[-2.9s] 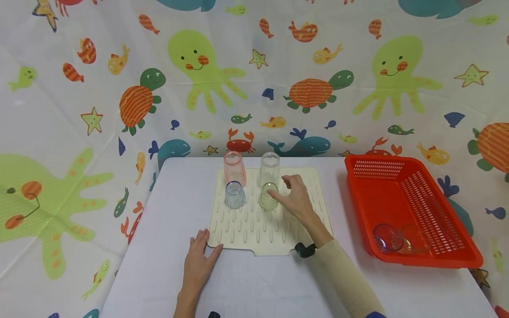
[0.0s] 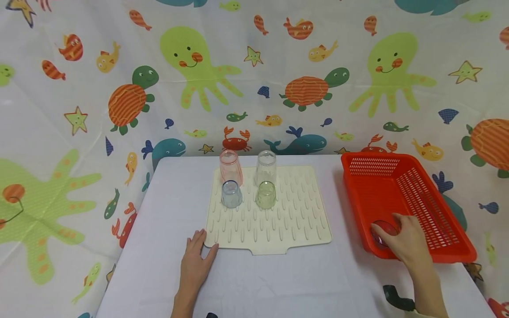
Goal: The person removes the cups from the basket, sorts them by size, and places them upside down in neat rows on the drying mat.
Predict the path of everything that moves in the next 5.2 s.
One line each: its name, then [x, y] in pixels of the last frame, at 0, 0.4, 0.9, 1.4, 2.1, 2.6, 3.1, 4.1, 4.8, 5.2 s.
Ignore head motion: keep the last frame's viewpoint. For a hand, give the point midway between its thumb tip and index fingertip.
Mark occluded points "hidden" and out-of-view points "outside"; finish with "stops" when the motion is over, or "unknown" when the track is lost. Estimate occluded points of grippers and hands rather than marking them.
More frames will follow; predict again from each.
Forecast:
blue translucent cup: [383, 234] [383, 233] [383, 233] [382, 231] [383, 230] [386, 226] [388, 218] [353, 211] [323, 211] [315, 211]
right hand: [382, 222] [384, 226] [383, 235] [381, 236] [382, 234] [387, 229] [389, 220] [350, 211] [320, 212] [309, 211]

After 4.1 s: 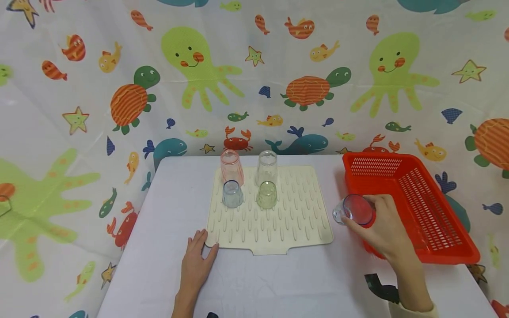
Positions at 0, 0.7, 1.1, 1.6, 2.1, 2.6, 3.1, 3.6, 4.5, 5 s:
blue translucent cup: [355, 211] [324, 211] [315, 211] [302, 211] [286, 217] [281, 219] [274, 227] [272, 234] [272, 236] [265, 226]
right hand: [352, 211] [321, 213] [311, 212] [296, 212] [278, 218] [272, 220] [266, 230] [263, 237] [265, 241] [261, 238]

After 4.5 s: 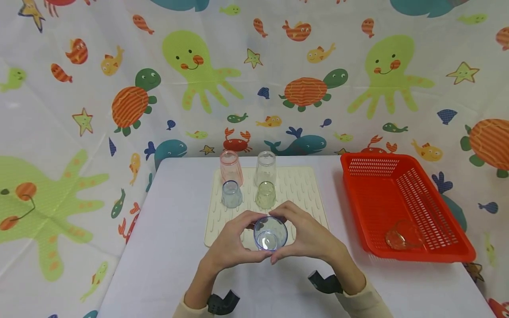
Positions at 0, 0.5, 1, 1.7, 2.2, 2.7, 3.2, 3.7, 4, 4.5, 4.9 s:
blue translucent cup: [270, 234] [264, 225] [260, 222] [257, 223] [255, 227] [251, 227] [251, 224] [250, 218] [248, 214] [242, 214] [236, 214]
left hand: [265, 236] [260, 227] [255, 224] [240, 224] [241, 229] [243, 233] [243, 234] [215, 239] [203, 240] stops
right hand: [263, 239] [260, 237] [257, 236] [263, 231] [263, 226] [256, 221] [252, 219] [249, 214] [244, 210] [236, 209] [229, 211]

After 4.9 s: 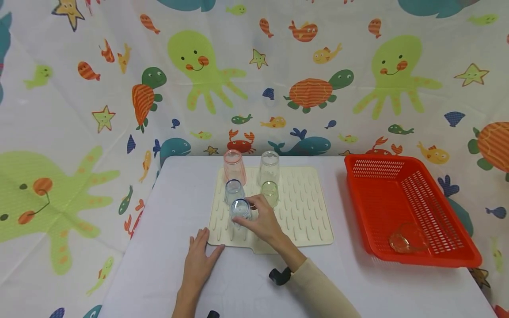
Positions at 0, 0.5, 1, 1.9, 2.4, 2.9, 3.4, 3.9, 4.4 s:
right hand: [233, 212] [227, 214] [224, 215] [225, 212] [228, 205] [236, 200] [247, 198] [262, 195] [288, 194]

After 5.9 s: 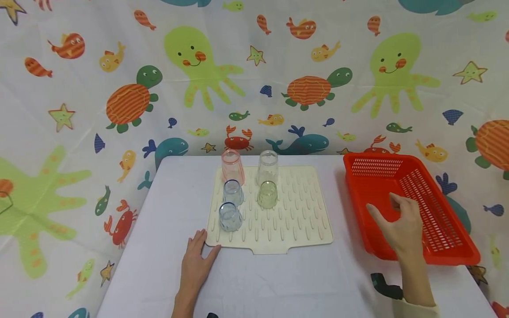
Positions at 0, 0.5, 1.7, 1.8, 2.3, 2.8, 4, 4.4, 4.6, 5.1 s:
large yellow-green translucent cup: [406, 238] [406, 238] [405, 235] [405, 235] [405, 235] [406, 234] [393, 206] [374, 204] [365, 205] [337, 207]
right hand: [377, 202] [395, 212] [410, 236] [411, 237] [414, 241] [414, 236] [397, 207] [376, 207] [367, 208] [336, 211]

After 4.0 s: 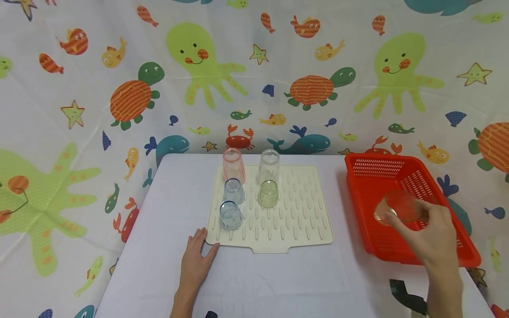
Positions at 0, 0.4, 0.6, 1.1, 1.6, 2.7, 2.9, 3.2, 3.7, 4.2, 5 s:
large yellow-green translucent cup: [396, 209] [377, 207] [367, 207] [339, 208] [314, 211] [297, 215] [294, 216] [286, 220] [277, 229] [275, 239] [270, 230]
right hand: [399, 209] [378, 209] [368, 210] [337, 212] [310, 215] [293, 218] [289, 219] [280, 223] [272, 233] [271, 246] [263, 242]

